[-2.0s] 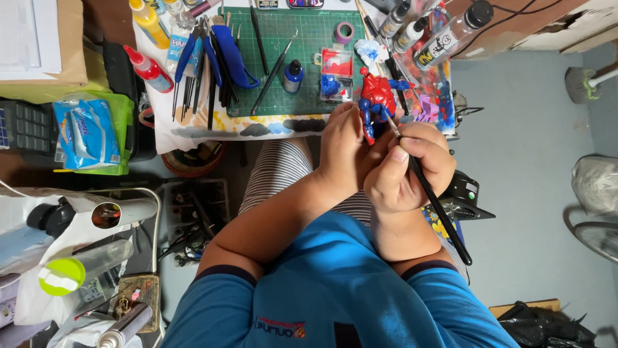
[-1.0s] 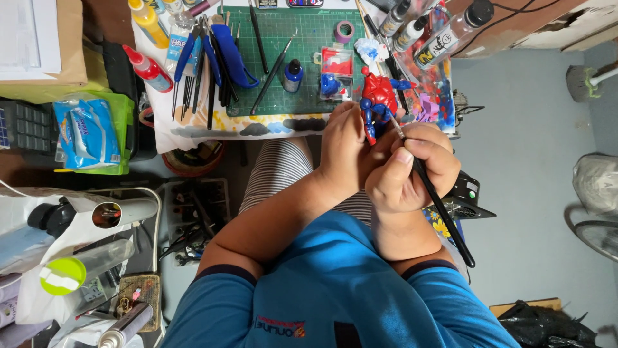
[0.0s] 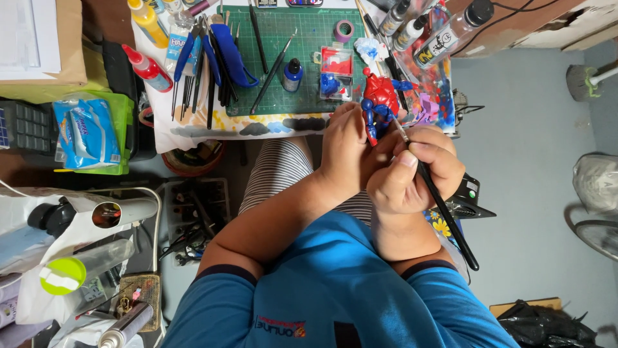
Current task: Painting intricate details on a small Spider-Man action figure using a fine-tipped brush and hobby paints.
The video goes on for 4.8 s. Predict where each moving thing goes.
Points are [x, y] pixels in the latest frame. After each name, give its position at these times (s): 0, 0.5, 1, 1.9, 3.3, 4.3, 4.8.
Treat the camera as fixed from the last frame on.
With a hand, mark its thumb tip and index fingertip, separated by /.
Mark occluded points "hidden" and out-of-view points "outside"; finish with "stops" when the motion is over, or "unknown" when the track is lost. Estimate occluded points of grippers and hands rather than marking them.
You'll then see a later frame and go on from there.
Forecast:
long black fine-tipped paintbrush: [436, 194] [436, 205] [458, 217] [444, 202] stops
left hand: [407, 133]/[376, 134] [421, 124]/[397, 121] [409, 127]/[414, 110] [409, 133]/[420, 121] [413, 136]/[422, 124] stops
right hand: [415, 152]/[416, 150] [415, 179]/[418, 173] [437, 193]/[441, 187] [419, 160]/[420, 161] [414, 157]/[415, 155] stops

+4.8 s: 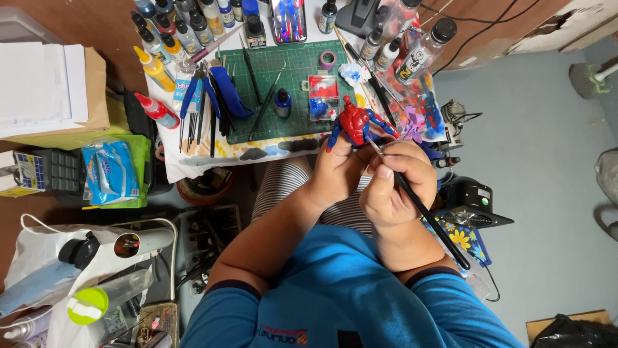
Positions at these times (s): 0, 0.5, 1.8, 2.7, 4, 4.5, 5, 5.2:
small red and blue Spider-Man figure: [354, 126] [355, 126] [329, 90] [283, 41] [228, 41] [236, 56] [267, 119] [272, 136]
long black fine-tipped paintbrush: [417, 201] [418, 203] [455, 186] [419, 193] [419, 195] [426, 195] [399, 94] [379, 77]
left hand: [388, 149]/[392, 137] [387, 148]/[392, 138] [337, 112]/[342, 98] [298, 68]/[300, 43] [252, 73]/[249, 88] [262, 93]/[271, 78] [292, 149]/[296, 133] [295, 161]/[299, 150]
right hand: [384, 163]/[386, 163] [383, 165]/[386, 165] [442, 166]/[440, 163] [399, 181]/[394, 180] [397, 181]/[394, 180] [403, 181]/[403, 179] [379, 90]/[378, 86] [357, 75]/[357, 73]

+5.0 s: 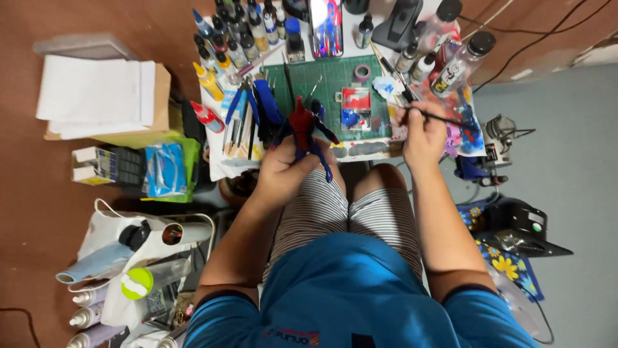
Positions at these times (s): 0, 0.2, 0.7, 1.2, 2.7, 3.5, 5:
small red and blue Spider-Man figure: [303, 130] [307, 146] [310, 148] [312, 146] [360, 178] stops
long black fine-tipped paintbrush: [435, 116] [415, 98] [393, 101] [391, 102] [464, 200] [456, 202] [457, 209]
left hand: [324, 159]/[328, 145] [325, 170]/[330, 160] [323, 171]/[327, 168] [323, 168]/[330, 163] [361, 205]/[370, 203] [367, 202]/[377, 202] [366, 206]/[375, 206]
right hand: [414, 111]/[413, 107] [394, 96]/[393, 94] [370, 105]/[369, 110] [369, 106]/[369, 108] [417, 193]/[417, 187] [410, 188]/[412, 183] [408, 192]/[410, 189]

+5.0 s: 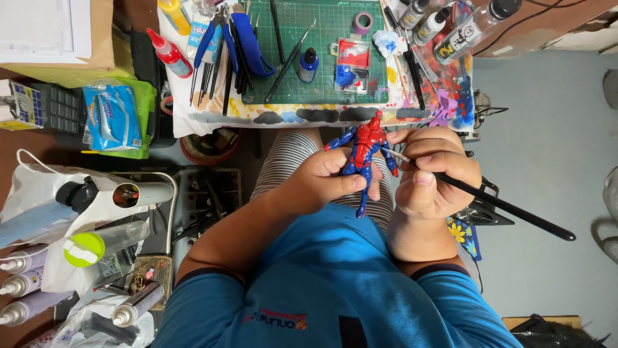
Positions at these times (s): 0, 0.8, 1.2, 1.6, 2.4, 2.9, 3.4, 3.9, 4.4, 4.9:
small red and blue Spider-Man figure: [366, 147] [367, 147] [367, 149] [367, 149] [368, 149] [368, 149] [369, 149] [347, 137] [322, 117] [314, 111]
long black fine-tipped paintbrush: [476, 192] [476, 194] [479, 193] [477, 197] [477, 197] [477, 198] [478, 199] [494, 122] [432, 73] [403, 62]
left hand: [367, 182]/[377, 182] [368, 183]/[378, 181] [369, 184]/[378, 183] [369, 184]/[377, 185] [369, 184]/[379, 183] [370, 184]/[379, 183] [369, 185]/[379, 183] [350, 168]/[362, 164] [333, 143]/[336, 139] [331, 130]/[320, 132]
right hand: [421, 170]/[420, 165] [423, 171]/[419, 164] [427, 172]/[423, 166] [423, 173]/[420, 167] [424, 172]/[421, 167] [424, 173]/[421, 167] [426, 174]/[423, 169] [472, 109]/[462, 107] [408, 60]/[411, 56] [379, 61]/[378, 60]

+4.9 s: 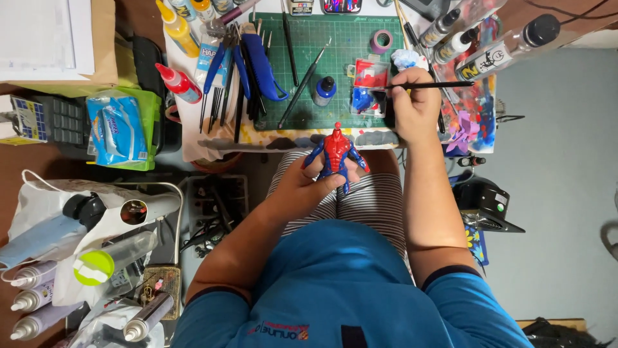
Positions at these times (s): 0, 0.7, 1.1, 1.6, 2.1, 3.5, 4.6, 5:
small red and blue Spider-Man figure: [336, 155] [338, 156] [354, 152] [410, 166] [410, 175] [405, 167] stops
long black fine-tipped paintbrush: [425, 86] [415, 94] [494, 174] [471, 275] [475, 277] stops
left hand: [354, 175]/[343, 179] [354, 179]/[343, 180] [368, 175]/[376, 173] [445, 182]/[456, 171] [450, 187]/[463, 184] [442, 174]/[453, 172] stops
right hand: [399, 84]/[398, 83] [386, 94]/[386, 93] [460, 159]/[463, 150] [439, 249]/[447, 242] [444, 244]/[447, 237] [442, 232]/[447, 228] stops

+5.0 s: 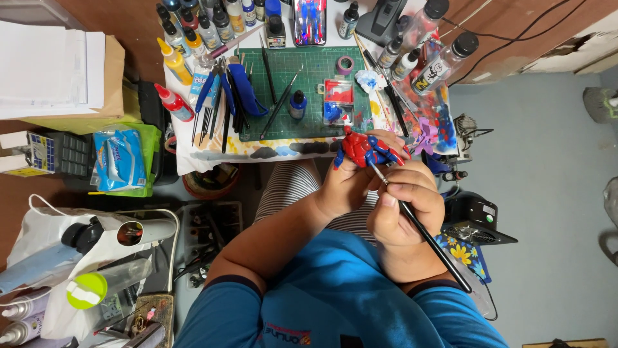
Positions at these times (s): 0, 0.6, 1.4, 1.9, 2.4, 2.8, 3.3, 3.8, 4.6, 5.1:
small red and blue Spider-Man figure: [360, 151] [362, 150] [361, 149] [363, 149] [362, 149] [363, 150] [365, 151] [366, 151] [370, 125] [370, 121]
long black fine-tipped paintbrush: [418, 224] [420, 224] [420, 224] [424, 224] [422, 223] [423, 224] [427, 226] [428, 226] [414, 198] [409, 190]
left hand: [390, 156]/[399, 155] [393, 157]/[401, 154] [390, 153]/[400, 153] [391, 157]/[400, 153] [391, 154]/[401, 151] [391, 157]/[400, 154] [391, 157]/[400, 153] [391, 157]/[400, 152] [388, 144]/[383, 141] [381, 144]/[375, 141]
right hand: [385, 192]/[390, 192] [389, 191]/[396, 189] [387, 191]/[392, 191] [392, 191]/[399, 191] [389, 190]/[394, 189] [389, 191]/[394, 191] [392, 193]/[399, 192] [393, 194]/[399, 193] [390, 169]/[393, 168] [382, 159]/[388, 159]

